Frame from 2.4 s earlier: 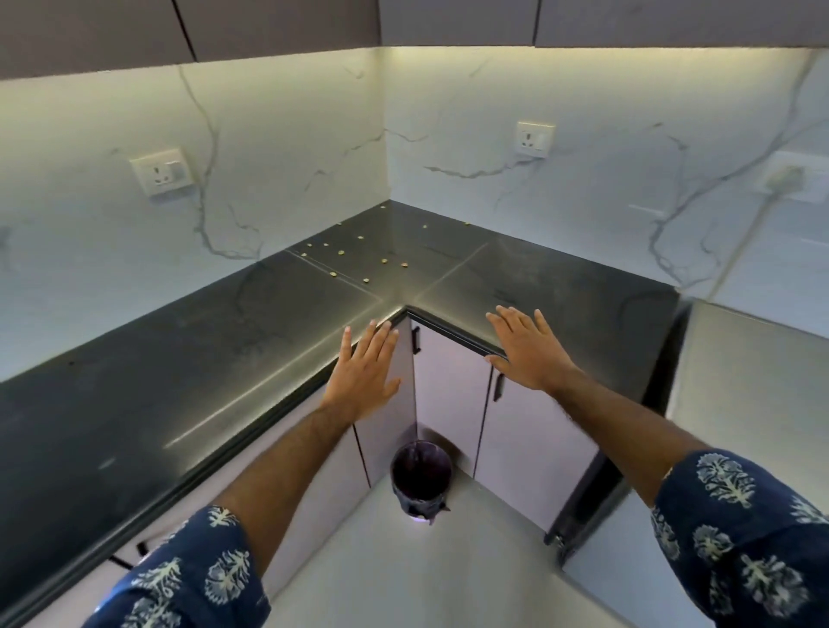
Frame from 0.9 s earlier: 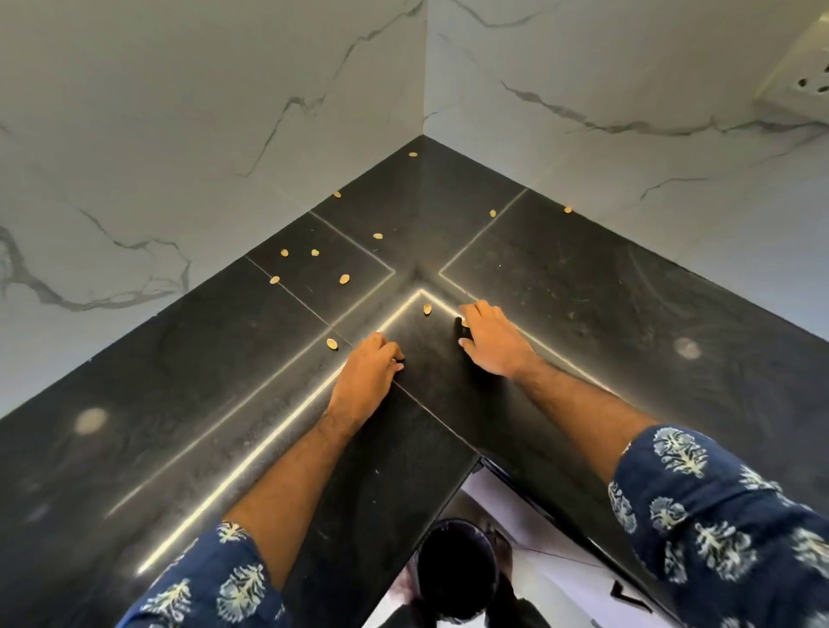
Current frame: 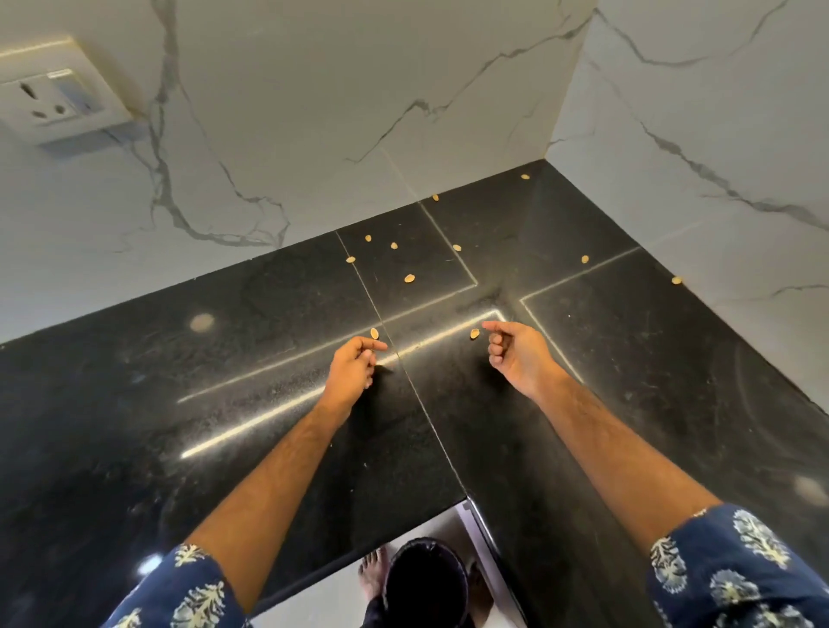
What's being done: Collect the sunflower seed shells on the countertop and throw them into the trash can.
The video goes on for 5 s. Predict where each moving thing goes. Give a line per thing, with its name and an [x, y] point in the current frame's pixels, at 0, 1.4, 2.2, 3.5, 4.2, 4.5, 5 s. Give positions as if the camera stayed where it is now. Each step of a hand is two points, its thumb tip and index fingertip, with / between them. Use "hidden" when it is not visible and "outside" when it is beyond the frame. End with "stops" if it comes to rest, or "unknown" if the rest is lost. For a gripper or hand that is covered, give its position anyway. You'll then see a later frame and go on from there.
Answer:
sunflower seed shell: [409, 277] [409, 277] hidden [438, 245] hidden hidden hidden
left hand: [362, 359]/[382, 353] [335, 293]/[345, 299] [360, 259]/[342, 258] [356, 259]/[345, 264] [309, 251]/[321, 252] [291, 275]/[294, 271] [323, 270]/[302, 266]
right hand: [495, 334]/[483, 329] [470, 294]/[477, 300] [400, 271]/[418, 266] [464, 226]/[426, 225] [419, 265]/[405, 263] [347, 265]/[347, 268] [336, 283]/[361, 268]

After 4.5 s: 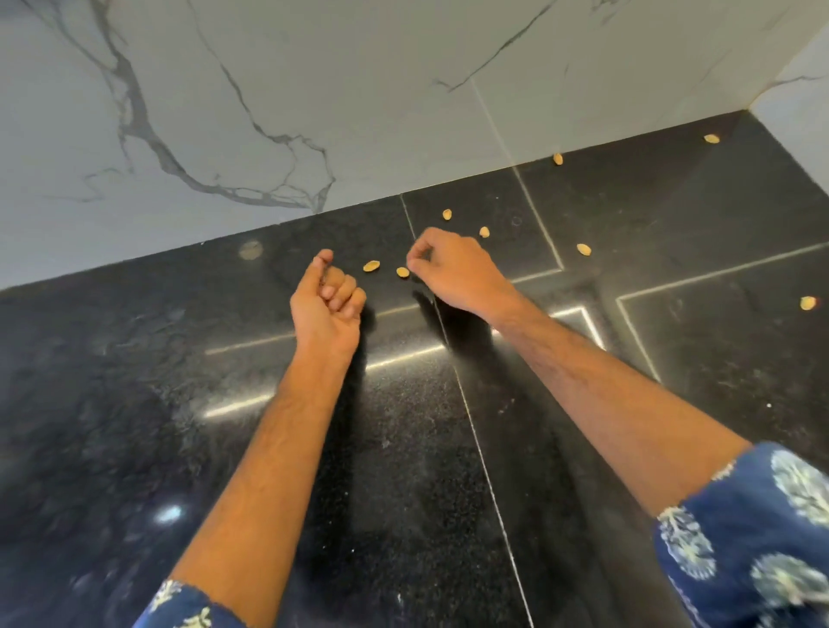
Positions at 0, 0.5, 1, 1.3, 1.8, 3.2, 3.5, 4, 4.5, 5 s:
sunflower seed shell: [584, 249] [584, 249] [584, 249] [584, 249] [584, 249] [584, 249] [584, 249] [584, 249] [584, 249] [555, 238]
left hand: [328, 263]/[333, 260] [376, 257]/[348, 247] [379, 258]/[363, 257] [360, 346]/[335, 364] outside outside outside [459, 409]/[444, 344] [449, 336]/[439, 283] [444, 333]/[439, 283]
right hand: [413, 260]/[412, 265] [393, 283]/[433, 263] [427, 326]/[454, 316] [448, 333]/[458, 349] outside outside outside [554, 513]/[581, 445] [578, 260]/[598, 226] [578, 253]/[572, 244]

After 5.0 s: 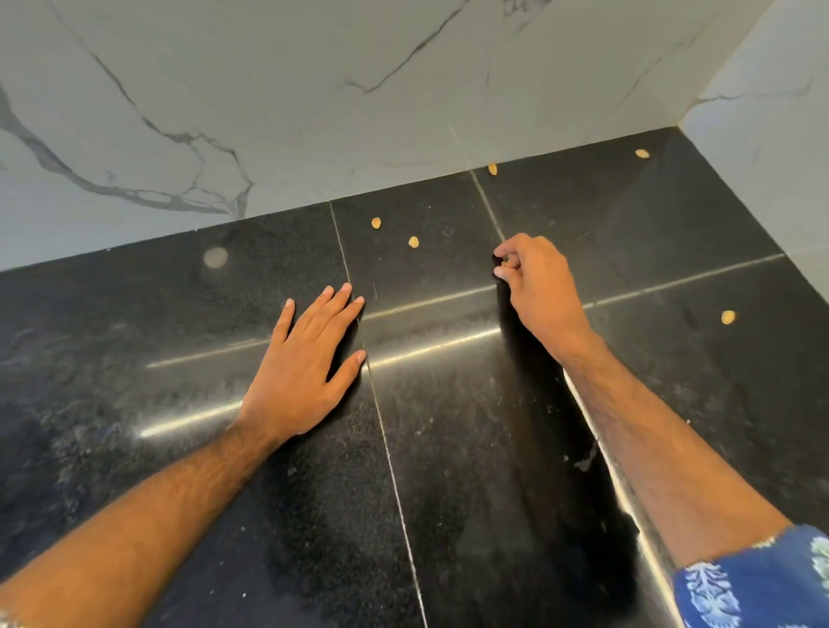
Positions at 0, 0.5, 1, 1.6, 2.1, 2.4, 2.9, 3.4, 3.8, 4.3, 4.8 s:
sunflower seed shell: [413, 242] [413, 242] [411, 240] [403, 242] [430, 217] hidden hidden hidden hidden hidden hidden
sunflower seed shell: [479, 251] [447, 238] hidden hidden hidden hidden hidden hidden hidden hidden hidden
right hand: [504, 265]/[499, 256] [451, 234]/[437, 222] [403, 242]/[420, 232] [402, 240]/[414, 236] [430, 224]/[424, 222] [413, 216]/[393, 223] [371, 215]/[379, 215] [515, 184]/[503, 190] [492, 160]/[503, 164] [576, 237]/[568, 232] [783, 421]/[773, 488]

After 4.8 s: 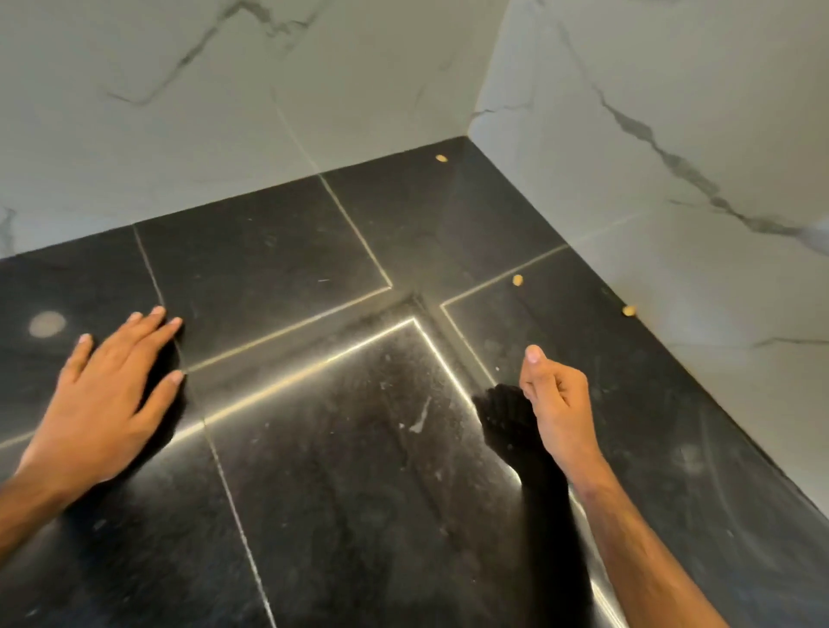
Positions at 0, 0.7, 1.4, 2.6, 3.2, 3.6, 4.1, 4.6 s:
left hand: [176, 373]/[175, 320] [533, 284]/[539, 259] [499, 305]/[503, 294] outside outside outside outside [359, 359]/[345, 319]
right hand: [532, 344]/[546, 400] [554, 345]/[557, 396] [564, 342]/[555, 393] outside outside outside outside [616, 435]/[611, 391]

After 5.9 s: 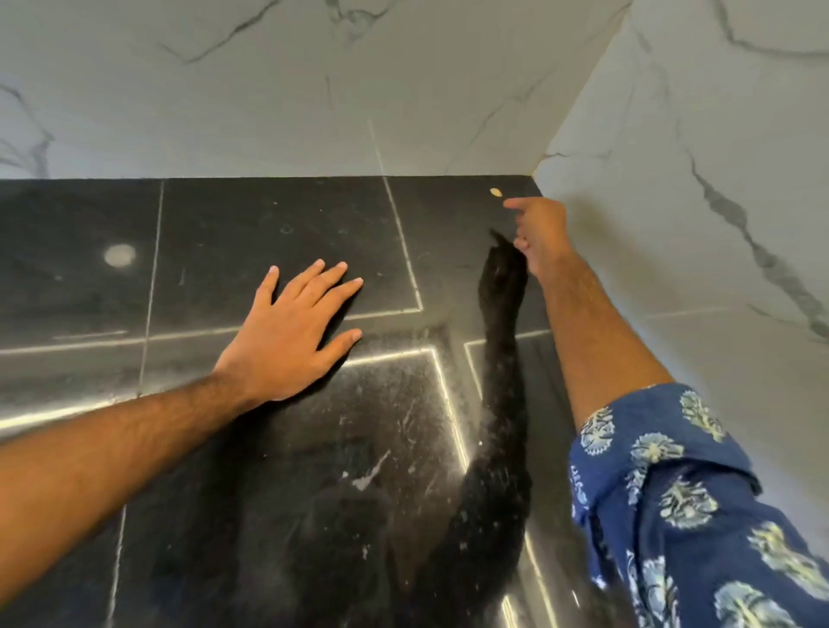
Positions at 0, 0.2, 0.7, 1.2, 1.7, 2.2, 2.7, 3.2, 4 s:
sunflower seed shell: [496, 192] [496, 192] [480, 203] [456, 224] [452, 228] [443, 234] [434, 246] [419, 258] outside
left hand: [355, 327]/[354, 275] [357, 327]/[356, 273] [357, 329]/[357, 275] [357, 328]/[355, 275] [356, 327]/[357, 276] [352, 324]/[355, 276] [352, 325]/[355, 275] [351, 326]/[354, 278] outside/[287, 535]
right hand: [519, 214]/[505, 205] [502, 198]/[508, 188] [483, 204]/[486, 204] [459, 218]/[468, 218] [457, 231]/[456, 223] [446, 236]/[451, 232] [458, 254]/[460, 244] [421, 255]/[434, 257] outside

